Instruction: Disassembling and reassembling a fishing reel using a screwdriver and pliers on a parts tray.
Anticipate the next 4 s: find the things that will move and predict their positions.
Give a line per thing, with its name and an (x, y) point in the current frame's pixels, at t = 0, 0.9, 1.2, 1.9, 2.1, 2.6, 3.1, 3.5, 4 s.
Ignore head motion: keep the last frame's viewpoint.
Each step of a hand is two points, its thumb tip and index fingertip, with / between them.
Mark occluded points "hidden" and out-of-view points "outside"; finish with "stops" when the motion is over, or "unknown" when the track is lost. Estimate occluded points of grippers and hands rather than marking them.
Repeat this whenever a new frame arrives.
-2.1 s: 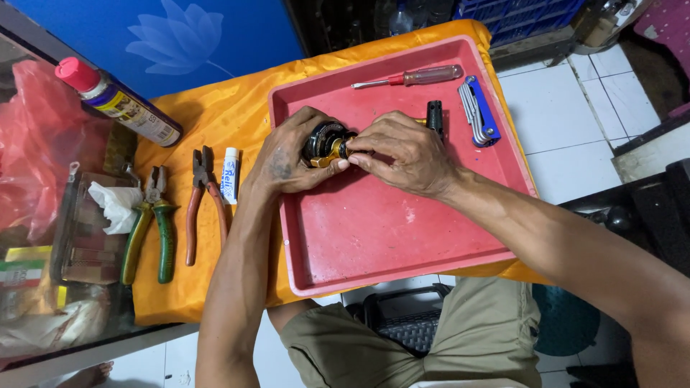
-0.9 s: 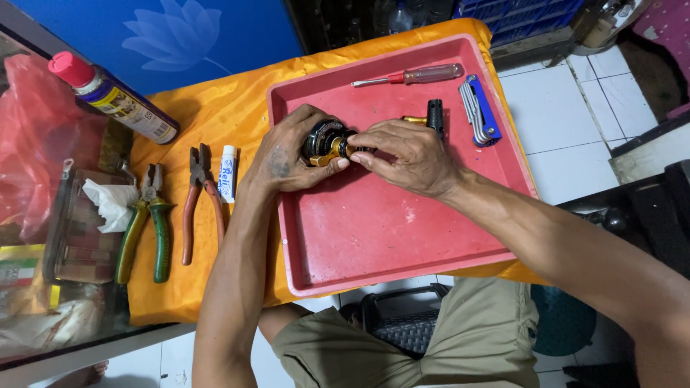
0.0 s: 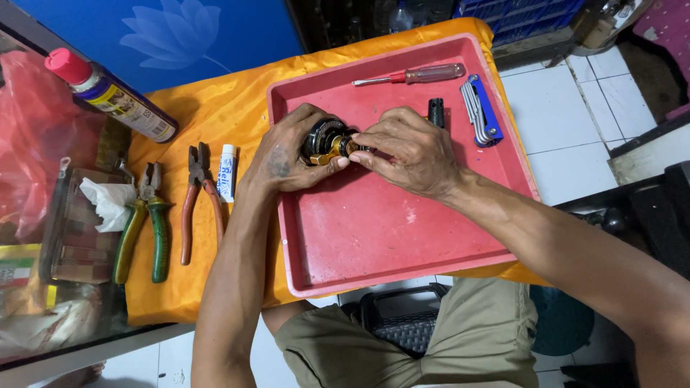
right hand: (355, 152)/(355, 140) (358, 153)/(352, 146) (355, 159)/(346, 148) (356, 155)/(350, 147) (359, 154)/(353, 143) (357, 154)/(357, 144) (363, 159)/(359, 142) (421, 84)/(420, 76) (406, 74)/(404, 65)

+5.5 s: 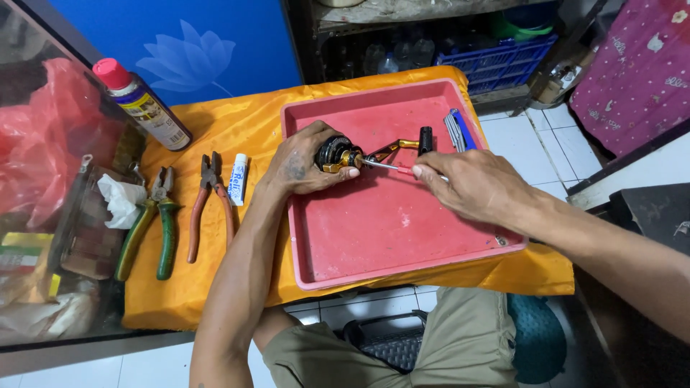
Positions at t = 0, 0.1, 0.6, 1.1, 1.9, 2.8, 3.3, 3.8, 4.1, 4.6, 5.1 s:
right hand: (421, 173)/(416, 174) (423, 171)/(424, 183) (415, 181)/(417, 162) (420, 176)/(421, 161) (431, 170)/(420, 165) (418, 174)/(414, 170) (416, 182)/(416, 173) (418, 188)/(414, 173) (417, 186)/(416, 173) (417, 182)/(413, 166) (417, 190)/(417, 167)

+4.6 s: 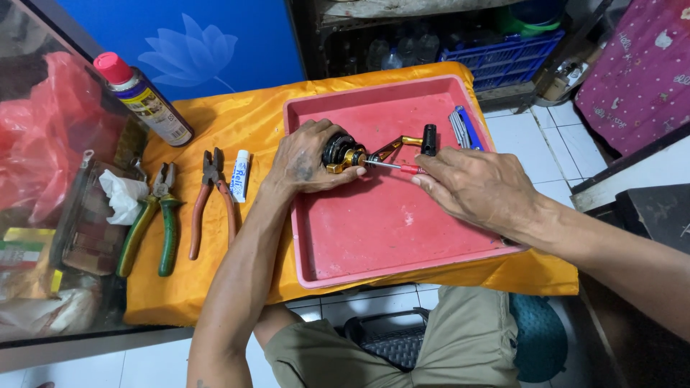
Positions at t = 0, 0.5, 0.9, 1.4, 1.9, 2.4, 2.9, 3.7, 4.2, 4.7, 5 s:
red-handled screwdriver: (418, 169) (419, 174) (420, 170) (420, 168) (420, 167) (420, 167) (419, 172) (423, 168) (463, 122) (451, 136) (450, 135)
left hand: (362, 172)/(345, 141) (361, 171)/(346, 140) (361, 171)/(346, 140) (361, 172)/(346, 140) (362, 172)/(346, 140) (360, 173)/(346, 140) (361, 175)/(348, 141) (359, 173)/(348, 139) (362, 175)/(348, 139) (362, 177)/(349, 140) (359, 191)/(351, 138)
right hand: (422, 180)/(418, 164) (422, 188)/(422, 165) (422, 186)/(423, 158) (423, 184)/(421, 158) (423, 176)/(428, 164) (422, 172)/(427, 166) (423, 185)/(422, 167) (426, 181)/(429, 166) (461, 127)/(466, 119) (440, 137)/(450, 128) (432, 131)/(437, 115)

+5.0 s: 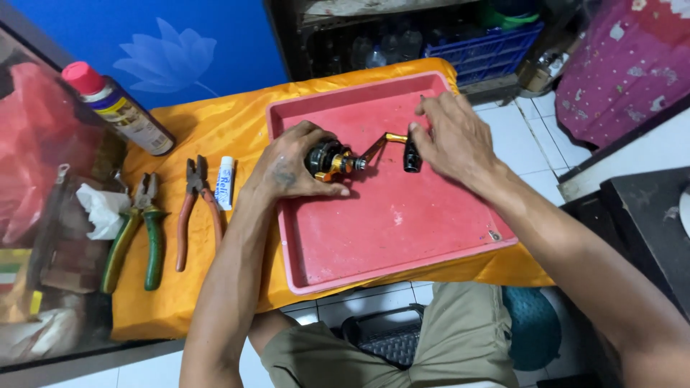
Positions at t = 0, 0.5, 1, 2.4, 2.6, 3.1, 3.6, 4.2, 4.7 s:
black and gold fishing reel: (328, 160) (316, 143) (315, 129) (324, 134) (315, 136) (290, 117) (302, 123) (322, 146) (310, 133)
left hand: (346, 194)/(336, 141) (331, 173)/(315, 114) (329, 150)/(267, 89) (309, 123)/(318, 110) (294, 115)/(313, 115) (257, 102)/(289, 108) (287, 102)/(306, 109) (303, 121)/(321, 132) (293, 110)/(316, 124)
right hand: (416, 130)/(421, 114) (333, 139)/(341, 122) (324, 132)/(333, 112) (328, 164)/(340, 96) (337, 140)/(351, 69) (362, 102)/(341, 156) (358, 124)/(353, 103) (383, 92)/(393, 66) (357, 113)/(343, 76)

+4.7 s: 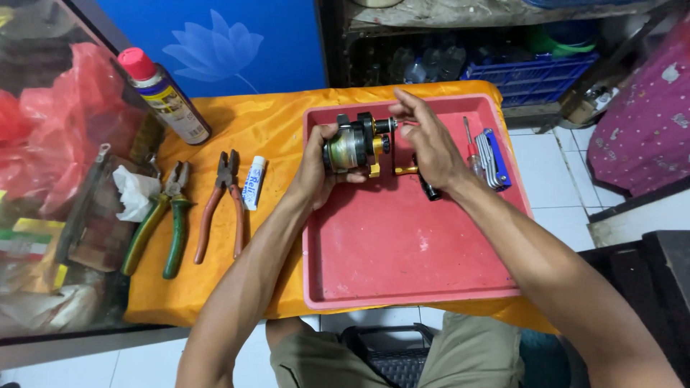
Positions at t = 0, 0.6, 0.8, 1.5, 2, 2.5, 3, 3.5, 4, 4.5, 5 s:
black and gold fishing reel: (351, 144) (362, 149) (366, 152) (366, 156) (357, 150) (357, 148) (358, 138) (345, 133) (367, 157) (338, 135) (351, 151)
left hand: (339, 120)/(358, 136) (349, 121)/(363, 134) (358, 126)/(368, 138) (359, 133)/(365, 143) (349, 124)/(361, 133) (343, 120)/(361, 133) (356, 135)/(356, 127) (334, 125)/(339, 120) (351, 146)/(356, 145) (312, 114)/(336, 126) (331, 120)/(344, 133)
right hand: (403, 130)/(393, 91) (355, 185)/(373, 108) (358, 187)/(373, 115) (393, 126)/(381, 115) (378, 143)/(377, 118) (386, 156)/(387, 114) (392, 172)/(385, 113) (402, 190)/(403, 184) (444, 90)/(451, 78) (397, 154)/(415, 95) (364, 179)/(371, 113)

